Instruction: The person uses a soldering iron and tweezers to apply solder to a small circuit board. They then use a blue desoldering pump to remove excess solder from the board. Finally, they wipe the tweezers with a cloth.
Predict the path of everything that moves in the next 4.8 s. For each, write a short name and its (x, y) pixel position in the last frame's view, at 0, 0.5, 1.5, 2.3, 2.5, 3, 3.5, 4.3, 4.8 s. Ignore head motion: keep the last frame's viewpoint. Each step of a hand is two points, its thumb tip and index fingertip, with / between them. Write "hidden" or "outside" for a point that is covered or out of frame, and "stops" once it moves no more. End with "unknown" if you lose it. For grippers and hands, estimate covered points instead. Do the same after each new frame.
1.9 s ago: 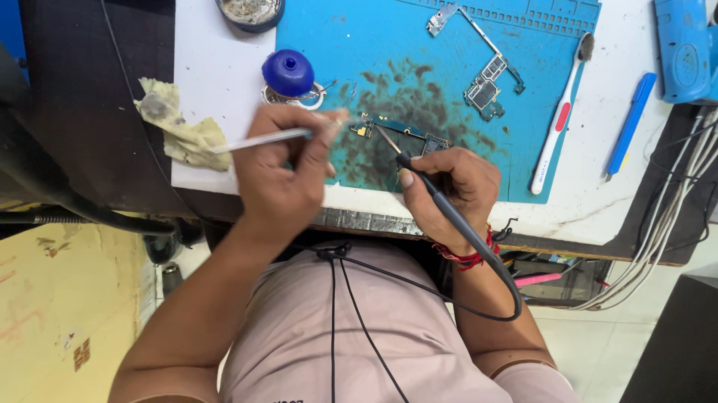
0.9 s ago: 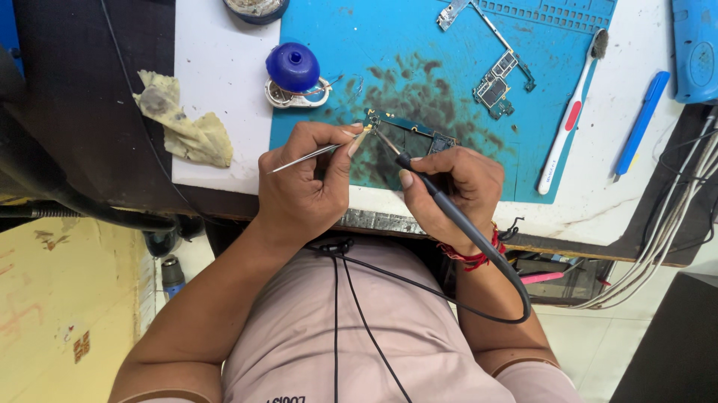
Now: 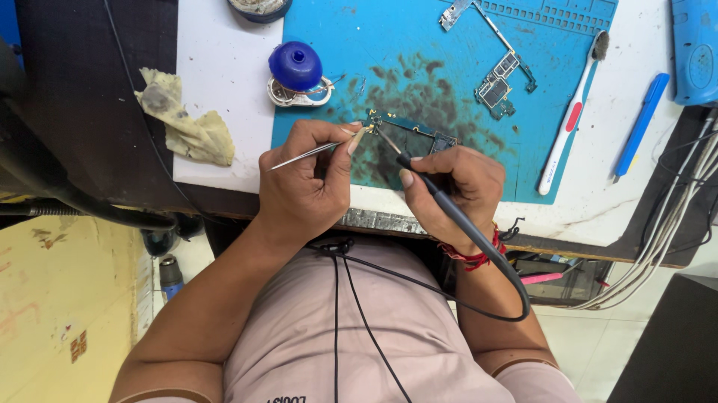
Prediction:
black soldering iron: (438, 195) (438, 194) (440, 195) (439, 195) (439, 198) (439, 201) (452, 177) (440, 161) (403, 171)
metal tweezers: (319, 150) (318, 150) (319, 149) (318, 149) (320, 149) (319, 149) (317, 148) (320, 155) (270, 151)
circuit board with long teal arm: (429, 131) (429, 131) (429, 131) (429, 131) (429, 131) (429, 131) (429, 131) (407, 127) (428, 118)
left hand: (352, 140)/(338, 137) (352, 139)/(339, 137) (352, 139)/(339, 137) (353, 140)/(340, 138) (353, 139)/(341, 136) (352, 139)/(339, 137) (353, 142)/(340, 139) (355, 149)/(343, 144) (310, 142)/(291, 136)
right hand: (408, 173)/(422, 167) (408, 172)/(420, 167) (410, 171)/(421, 168) (410, 172)/(422, 167) (408, 172)/(421, 168) (412, 174)/(424, 169) (431, 147)/(439, 141) (431, 139)/(417, 124) (366, 146)/(394, 127)

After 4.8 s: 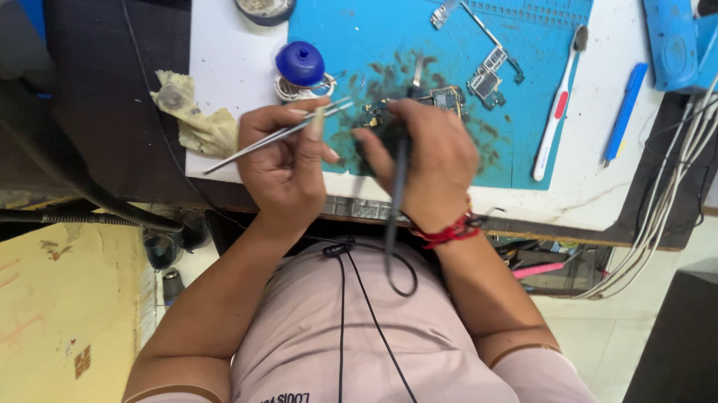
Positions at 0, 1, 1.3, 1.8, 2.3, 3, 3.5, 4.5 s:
black soldering iron: (404, 151) (409, 159) (422, 151) (464, 161) (442, 191) (451, 197) (443, 194) (439, 194)
metal tweezers: (280, 135) (269, 137) (308, 148) (348, 145) stops
circuit board with long teal arm: (424, 102) (376, 82) (375, 82) (353, 83) stops
left hand: (317, 126)/(300, 121) (301, 127)/(277, 122) (341, 141)/(321, 133) (373, 139)/(363, 129) stops
right hand: (368, 131)/(394, 110) (392, 148)/(391, 122) (388, 140)/(413, 115) (444, 146)/(460, 125) (418, 170)/(433, 163) (427, 170)/(441, 164) (419, 173)/(426, 167) (418, 176)/(422, 167)

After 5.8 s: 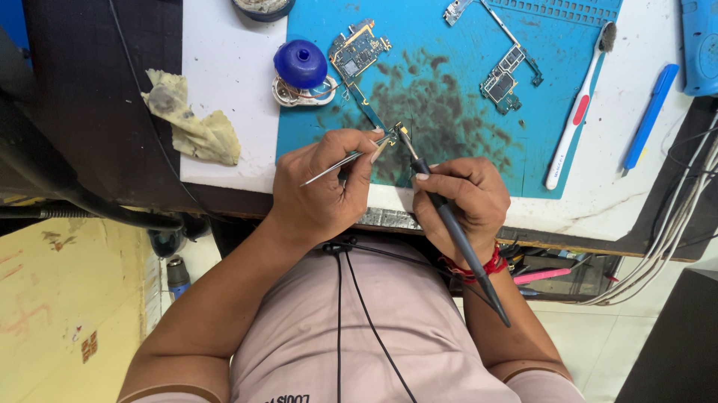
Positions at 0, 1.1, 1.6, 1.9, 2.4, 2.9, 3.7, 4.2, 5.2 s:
right hand: (421, 187)/(425, 178) (425, 175)/(441, 172) stops

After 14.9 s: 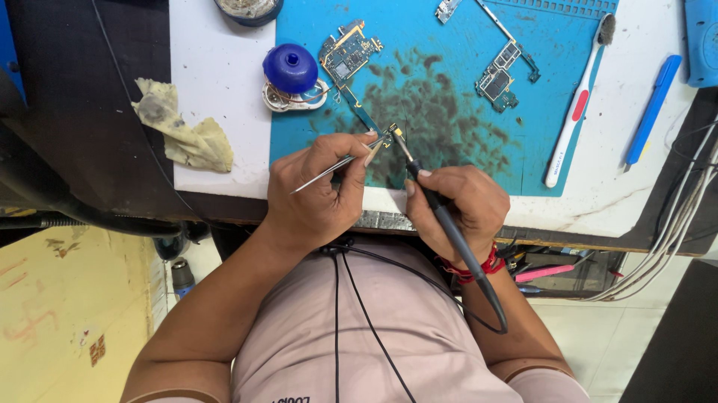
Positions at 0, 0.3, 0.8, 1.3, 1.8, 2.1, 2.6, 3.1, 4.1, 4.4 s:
right hand: (413, 182)/(426, 175) (412, 183)/(426, 176) (413, 182)/(427, 174) (427, 175)/(446, 167) (415, 183)/(428, 177) stops

